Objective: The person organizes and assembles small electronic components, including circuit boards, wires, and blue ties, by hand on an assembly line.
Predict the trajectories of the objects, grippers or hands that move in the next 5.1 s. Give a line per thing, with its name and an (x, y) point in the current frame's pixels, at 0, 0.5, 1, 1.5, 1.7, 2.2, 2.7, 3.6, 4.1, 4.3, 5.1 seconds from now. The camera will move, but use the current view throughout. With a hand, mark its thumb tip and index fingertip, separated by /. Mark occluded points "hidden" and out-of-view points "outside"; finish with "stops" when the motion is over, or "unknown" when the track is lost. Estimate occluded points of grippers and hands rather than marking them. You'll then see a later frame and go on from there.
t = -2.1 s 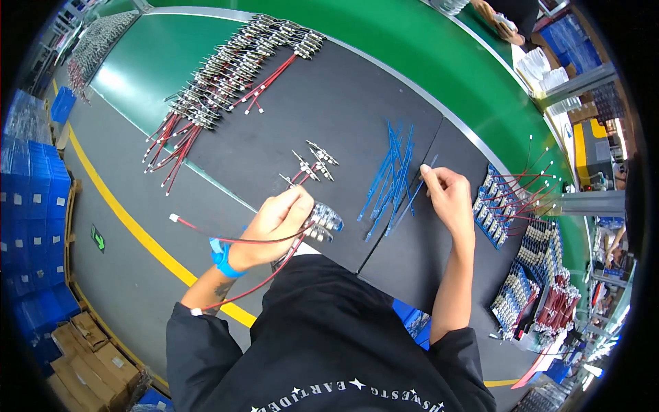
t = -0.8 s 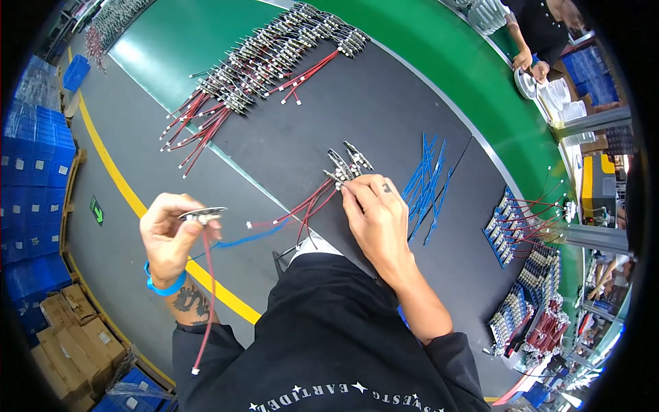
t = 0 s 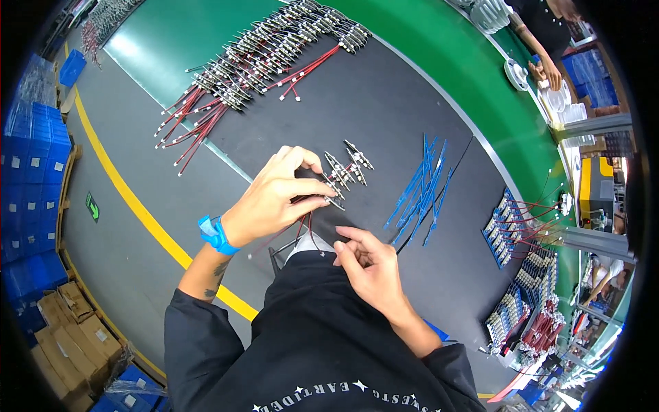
small circuit board with red wire: (355, 169) (355, 169) (355, 169) (355, 169) (355, 169) (355, 169) (331, 205) (327, 200) stops
small circuit board with red wire: (339, 168) (339, 168) (339, 168) (339, 168) (339, 168) (339, 168) (339, 168) (317, 206) (324, 206) stops
small circuit board with red wire: (336, 176) (336, 176) (336, 176) (336, 176) (336, 176) (336, 176) (336, 176) (311, 214) (317, 214) (319, 211) (322, 211)
small circuit board with red wire: (333, 186) (333, 186) (332, 187) (317, 210) (301, 218) (308, 217) (307, 218) (308, 218) (313, 218) stops
small circuit board with red wire: (329, 199) (327, 190) (326, 191) (310, 215) (296, 222) (305, 224) (303, 222) (304, 223) (310, 223) stops
left hand: (322, 204)/(330, 193) (320, 203)/(312, 187) (320, 199)/(310, 194) (304, 220)/(300, 214) (291, 230)/(287, 223) (299, 231)/(296, 223) (300, 231)/(297, 224) (302, 232)/(298, 224) (307, 231)/(304, 222) stops
right hand: (336, 247)/(338, 234) (302, 280)/(315, 249) (277, 250)/(288, 222) (259, 265)/(255, 269) (304, 262)/(306, 251) (317, 241)/(324, 231) (340, 224)/(346, 214) (333, 219)/(337, 213) (340, 222)/(343, 217) (338, 227)/(343, 221) (325, 239)/(330, 236)

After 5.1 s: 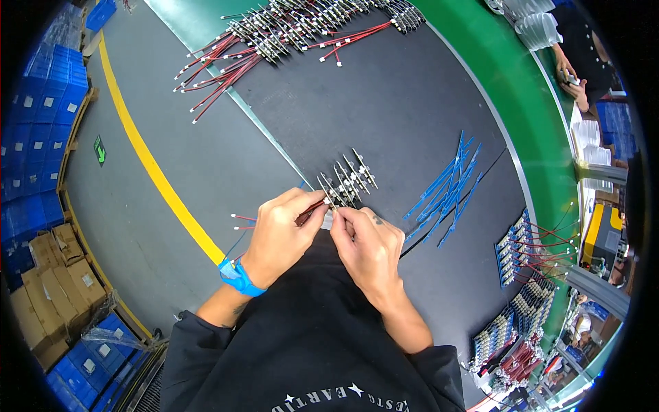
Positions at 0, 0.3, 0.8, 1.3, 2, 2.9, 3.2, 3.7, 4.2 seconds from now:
small circuit board with red wire: (364, 169) (364, 169) (353, 167) (385, 38) (398, 30) hidden hidden hidden hidden
small circuit board with red wire: (355, 175) (355, 175) (345, 172) (380, 39) hidden hidden hidden hidden hidden
small circuit board with red wire: (348, 181) (348, 181) (337, 178) (373, 42) hidden hidden hidden hidden hidden
small circuit board with red wire: (342, 186) (342, 186) (331, 183) (368, 44) hidden hidden hidden hidden hidden
small circuit board with red wire: (335, 193) (333, 193) (323, 187) (361, 47) hidden hidden hidden hidden hidden
small circuit board with red wire: (327, 199) (326, 199) (315, 192) (356, 50) hidden hidden hidden hidden hidden
left hand: (323, 209)/(322, 196) (321, 208)/(321, 198) (308, 201)/(309, 192) (352, 57)/(348, 53) (366, 59)/(369, 30) (380, 80)/(388, 52) (380, 85)/(385, 56) (368, 55)/(359, 18) (373, 53)/(369, 22)
right hand: (338, 218)/(345, 215) (359, 202)/(367, 187) (365, 188)/(365, 172) (399, 48)/(396, 39) (404, 55)/(412, 39) (398, 62)/(412, 38) (395, 62)/(408, 37) (401, 59)/(404, 44) (394, 63)/(397, 42)

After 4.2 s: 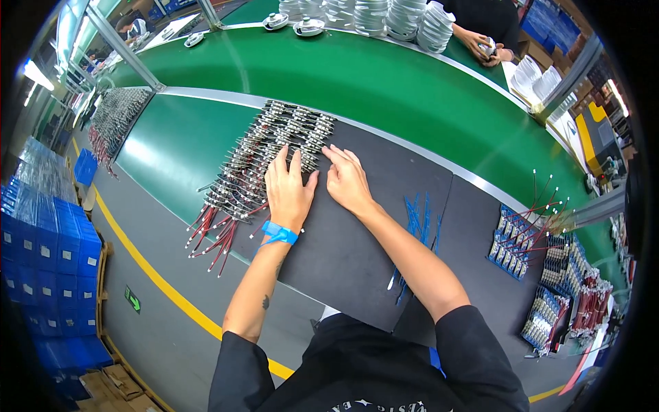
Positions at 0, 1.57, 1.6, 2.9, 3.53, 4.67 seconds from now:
blue panel of wired circuit boards: (512, 242) (461, 275) (461, 273) (407, 291) (402, 293) (485, 272)
left hand: (312, 172)/(296, 151) (455, 270)/(458, 266) (456, 267)/(460, 265) (360, 269)/(381, 270) (355, 271)/(380, 269) (361, 280)/(376, 287)
right hand: (332, 169)/(326, 149) (476, 306)/(474, 299) (476, 310)/(476, 302) (444, 274)/(416, 275) (439, 277)/(409, 277) (437, 323)/(432, 307)

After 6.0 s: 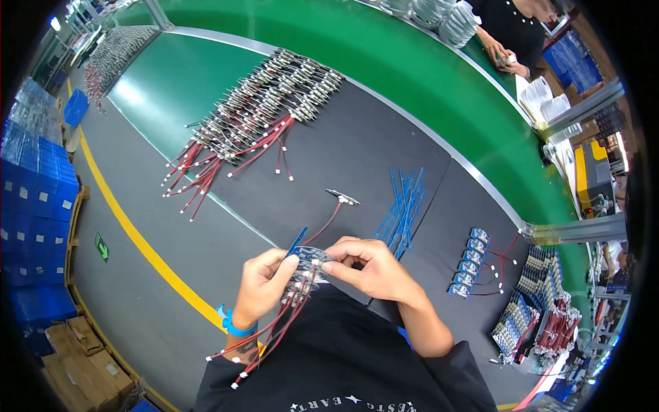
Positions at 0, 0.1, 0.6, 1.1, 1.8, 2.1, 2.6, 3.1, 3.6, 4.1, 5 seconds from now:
row of wired circuit boards: (306, 274) (313, 278) (241, 284) (327, 290) (252, 278) (278, 282) (309, 292) (220, 265) (314, 277) (316, 286) hidden
small circuit board with red wire: (311, 254) (322, 257) (338, 203) stops
small circuit board with red wire: hidden hidden hidden (335, 271) (338, 219) stops
small circuit board with red wire: hidden hidden hidden hidden hidden hidden (315, 271) (334, 217) stops
small circuit board with red wire: hidden hidden hidden hidden hidden hidden hidden (221, 259) (314, 271) (315, 275) (331, 230)
small circuit board with red wire: hidden hidden hidden hidden hidden hidden hidden (223, 273) (315, 286) (319, 296) (326, 283)
thin blue edge strip: (297, 242) (311, 242) (213, 237) (336, 248) (224, 228) (255, 232) (311, 240) (188, 214) (318, 215) (323, 231) (336, 226)
left hand: (290, 260)/(295, 260) (301, 262)/(308, 267) (219, 251)/(235, 261) (321, 268)/(328, 268) (226, 251)/(245, 262) (251, 253)/(269, 264) (292, 274)/(304, 287) (187, 248)/(213, 255) (291, 257)/(312, 260) (291, 282)/(306, 297) (311, 279)/(318, 289)
right hand: (326, 270)/(321, 257) (335, 268)/(328, 259) (352, 211)/(356, 205) (338, 275)/(334, 265) (346, 230)/(351, 224) (340, 237)/(346, 223) (333, 273)/(330, 266) (344, 223)/(345, 216) (338, 278)/(333, 269) (336, 277)/(334, 270) (336, 289)/(330, 275)

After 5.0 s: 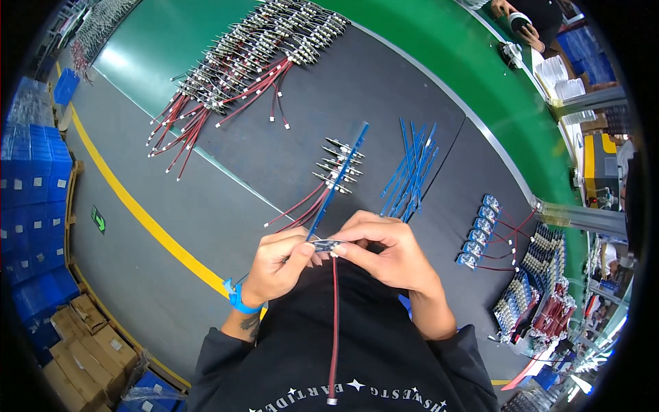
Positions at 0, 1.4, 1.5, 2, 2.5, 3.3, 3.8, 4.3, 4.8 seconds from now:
small circuit board with red wire: (345, 148) (345, 148) (345, 148) (345, 148) (345, 148) (337, 166) (326, 186) (324, 187) (319, 187)
small circuit board with red wire: (343, 157) (343, 157) (343, 157) (343, 157) (343, 157) (331, 175) (317, 194) stops
small circuit board with red wire: (342, 167) (342, 167) (342, 167) (342, 167) (342, 167) (325, 183) (310, 202) stops
small circuit board with red wire: (337, 175) (337, 175) (337, 175) (337, 175) (337, 175) (321, 189) (307, 206) stops
small circuit board with red wire: (333, 183) (333, 183) (333, 183) (333, 183) (333, 183) (316, 197) (301, 213) stops
small circuit board with red wire: (325, 246) (332, 265) (330, 270) (320, 231) (327, 195) (310, 205) (295, 218) (292, 224) (289, 224)
thin blue edge strip: (338, 181) (316, 197) (317, 199) (242, 192) (364, 179) hidden hidden hidden hidden
left hand: (309, 242)/(316, 253) (317, 264)/(300, 287) (317, 266)/(300, 290) (261, 250)/(267, 279) (355, 254)/(327, 264) (311, 213)/(307, 208) (299, 226)/(295, 220) stops
right hand: (337, 253)/(330, 238) (338, 264)/(327, 257) (339, 269)/(327, 262) (332, 239)/(327, 227) (349, 231)/(354, 200) (351, 177)/(344, 163) (338, 210)/(341, 203) (331, 215)/(336, 210) (336, 196)/(333, 184)

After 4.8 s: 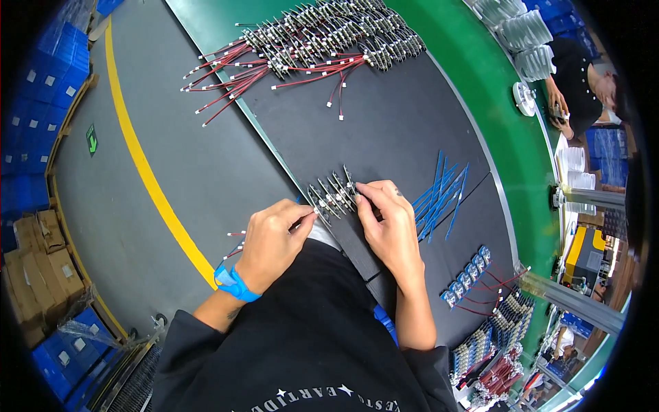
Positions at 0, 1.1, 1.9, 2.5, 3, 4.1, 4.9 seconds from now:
blue panel of wired circuit boards: (465, 276) (465, 276) (465, 276) (466, 276) (442, 244) (412, 240) (418, 250)
small circuit board with red wire: (350, 184) (369, 68) hidden hidden hidden hidden hidden
small circuit board with red wire: (343, 191) (362, 71) hidden hidden hidden hidden hidden
small circuit board with red wire: (337, 195) (355, 74) hidden hidden hidden hidden hidden
small circuit board with red wire: (329, 199) (348, 78) hidden hidden hidden hidden hidden
small circuit board with red wire: (323, 203) (342, 81) hidden hidden hidden hidden hidden
small circuit board with red wire: (316, 209) (336, 80) hidden hidden hidden hidden hidden
left hand: (312, 215)/(309, 210) (328, 89)/(321, 74) (364, 195)/(373, 180) (401, 272)/(409, 269) (414, 218)/(417, 234) (380, 244)/(392, 230) (400, 234)/(391, 245)
right hand: (361, 199)/(362, 186) (378, 92)/(377, 86) (430, 320)/(433, 323) (444, 287)/(450, 288) (402, 274)/(413, 267) (358, 291)/(364, 296) (371, 287)/(370, 294)

